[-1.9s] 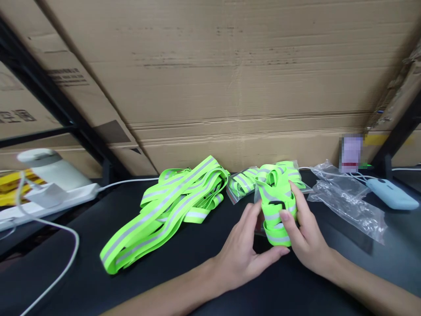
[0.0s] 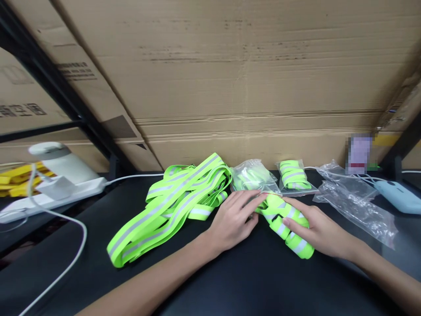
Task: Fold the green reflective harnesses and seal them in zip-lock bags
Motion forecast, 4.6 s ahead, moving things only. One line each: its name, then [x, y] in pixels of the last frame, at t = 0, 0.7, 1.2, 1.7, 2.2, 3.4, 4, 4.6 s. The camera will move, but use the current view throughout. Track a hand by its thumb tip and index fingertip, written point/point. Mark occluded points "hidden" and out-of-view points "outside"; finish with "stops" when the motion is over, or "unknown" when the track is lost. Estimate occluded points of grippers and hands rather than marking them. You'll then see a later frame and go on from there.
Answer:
folded green reflective harness: [287, 224] [280, 224] [283, 215] [281, 212] [273, 204] [270, 204] stops
clear zip-lock bag: [253, 178] [255, 186] [272, 186] [273, 190] [269, 191] [270, 200] [270, 201] [271, 205]
left hand: [251, 209]/[269, 196] [272, 231]/[288, 223] [275, 226]/[277, 212] [284, 249]/[284, 231] [266, 222]/[264, 220] [271, 229]/[267, 209] [275, 228]/[259, 208] [271, 230]/[261, 220]
right hand: [284, 220]/[276, 198] [280, 218]/[273, 201] [284, 209]/[290, 206] [284, 205]/[289, 206] [278, 225]/[281, 211] [279, 224]/[290, 230] [285, 221]/[284, 231] [286, 227]/[290, 238]

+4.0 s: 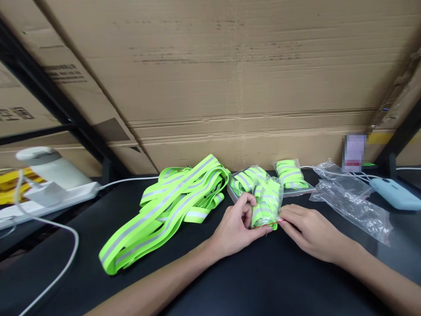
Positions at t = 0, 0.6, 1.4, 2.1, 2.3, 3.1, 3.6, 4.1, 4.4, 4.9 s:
folded green reflective harness: [267, 205] [268, 207] [275, 207] [268, 208] [268, 207] [268, 208] [268, 210] [266, 206] stops
clear zip-lock bag: [267, 202] [268, 206] [276, 202] [269, 207] stops
left hand: [272, 229]/[255, 209] [268, 231]/[258, 222] [263, 223]/[255, 220] [268, 228]/[266, 206] [266, 224]/[264, 209] [270, 229]/[264, 220] [263, 238]/[266, 217] [255, 228]/[260, 212] [250, 229]/[259, 231] [247, 235]/[269, 226]
right hand: [281, 221]/[281, 231] [283, 227]/[287, 238] [289, 226]/[298, 232] [280, 220]/[285, 227] [282, 223]/[287, 223] [284, 239]/[292, 246] [277, 235]/[293, 242] [284, 233]/[293, 235] [290, 235]/[282, 228] [290, 233]/[265, 223]

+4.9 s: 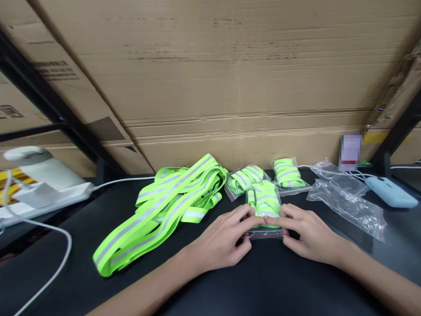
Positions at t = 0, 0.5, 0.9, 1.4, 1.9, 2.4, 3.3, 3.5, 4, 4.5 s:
left hand: [245, 235]/[267, 225] [250, 235]/[254, 239] [244, 233]/[253, 235] [249, 225]/[254, 224] [250, 229]/[255, 229] [251, 225]/[257, 226] [251, 230]/[256, 233] [246, 222]/[249, 225] [254, 232]/[258, 229] [254, 232]/[265, 228]
right hand: [288, 231]/[263, 222] [286, 235]/[280, 235] [284, 231]/[281, 237] [282, 234]/[280, 226] [285, 238]/[283, 232] [286, 240]/[281, 225] [293, 224]/[297, 232] [293, 224]/[288, 227] [293, 226]/[288, 230] [290, 231]/[285, 232]

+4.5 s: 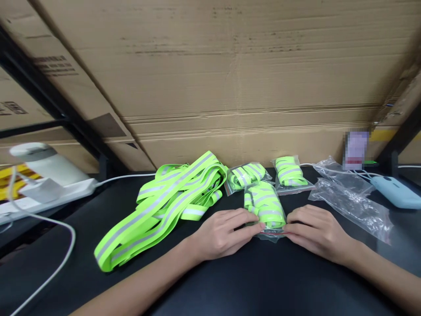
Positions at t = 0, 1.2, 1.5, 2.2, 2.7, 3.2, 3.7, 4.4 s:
left hand: [253, 232]/[264, 228] [252, 228]/[254, 228] [251, 226]/[253, 230] [261, 231]/[270, 212] [262, 230]/[268, 220] [258, 240]/[264, 237] [260, 236]/[265, 236] [264, 235]/[265, 235]
right hand: [290, 231]/[285, 232] [291, 228]/[286, 229] [294, 226]/[287, 226] [283, 232]/[274, 232] [280, 230]/[269, 230] [282, 231]/[276, 234] [283, 234]/[277, 236] [279, 236]/[275, 237]

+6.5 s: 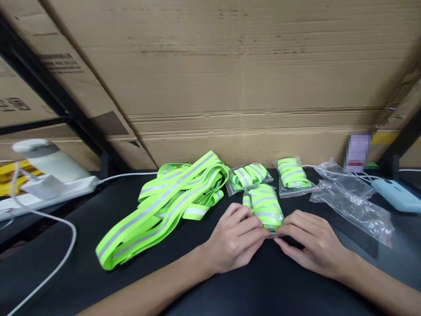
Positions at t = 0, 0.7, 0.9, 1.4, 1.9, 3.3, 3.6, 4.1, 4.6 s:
folded green reflective harness: [264, 206] [262, 206] [262, 206] [258, 208] [261, 210] [286, 164] [268, 177] [265, 174] [270, 171]
clear zip-lock bag: [264, 209] [263, 208] [264, 208] [257, 211] [260, 213] [286, 165] [266, 180] [263, 177] [272, 171]
left hand: [266, 232]/[270, 234] [268, 232]/[269, 233] [269, 234]/[272, 234] [270, 238]/[269, 237] [272, 244]/[271, 242] [249, 199]/[247, 189] [242, 194]/[246, 184] [241, 194]/[247, 184] [214, 186]/[200, 162]
right hand: [280, 236]/[277, 236] [282, 234]/[279, 238] [283, 235]/[277, 239] [280, 238]/[277, 241] [283, 242]/[284, 250] [307, 180]/[308, 178] [287, 192]/[271, 187] [274, 199]/[267, 183] [275, 205]/[268, 196]

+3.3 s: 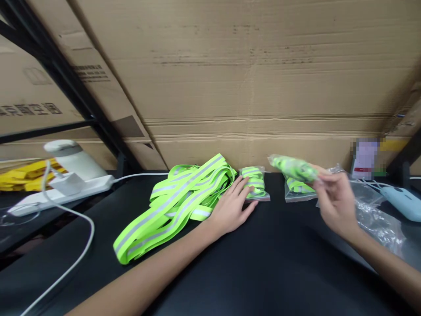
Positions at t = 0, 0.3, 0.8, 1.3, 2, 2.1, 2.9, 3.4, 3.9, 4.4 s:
folded green reflective harness: [295, 169] [275, 180] [273, 178] [279, 175] stops
clear zip-lock bag: [296, 169] [275, 183] [273, 180] [282, 175] stops
loose green reflective harness: [175, 208] [175, 208] [175, 208] [179, 203] [245, 215] [248, 214] [285, 225] [279, 229] [279, 237] [275, 240]
left hand: [255, 202]/[254, 192] [249, 196]/[252, 187] [247, 196]/[253, 187] [222, 188]/[209, 164] [270, 236]/[287, 237] [276, 248]/[295, 241] [265, 221]/[266, 207] [256, 196]/[254, 211] [254, 207]/[251, 241] [259, 223]/[258, 220]
right hand: [314, 185]/[315, 182] [293, 196]/[277, 190] [280, 203]/[273, 186] [281, 209]/[274, 199] [288, 198]/[277, 216] [282, 201]/[278, 212] [297, 197]/[289, 187] [290, 216]/[282, 178] [304, 203]/[298, 190] [291, 213]/[285, 201]

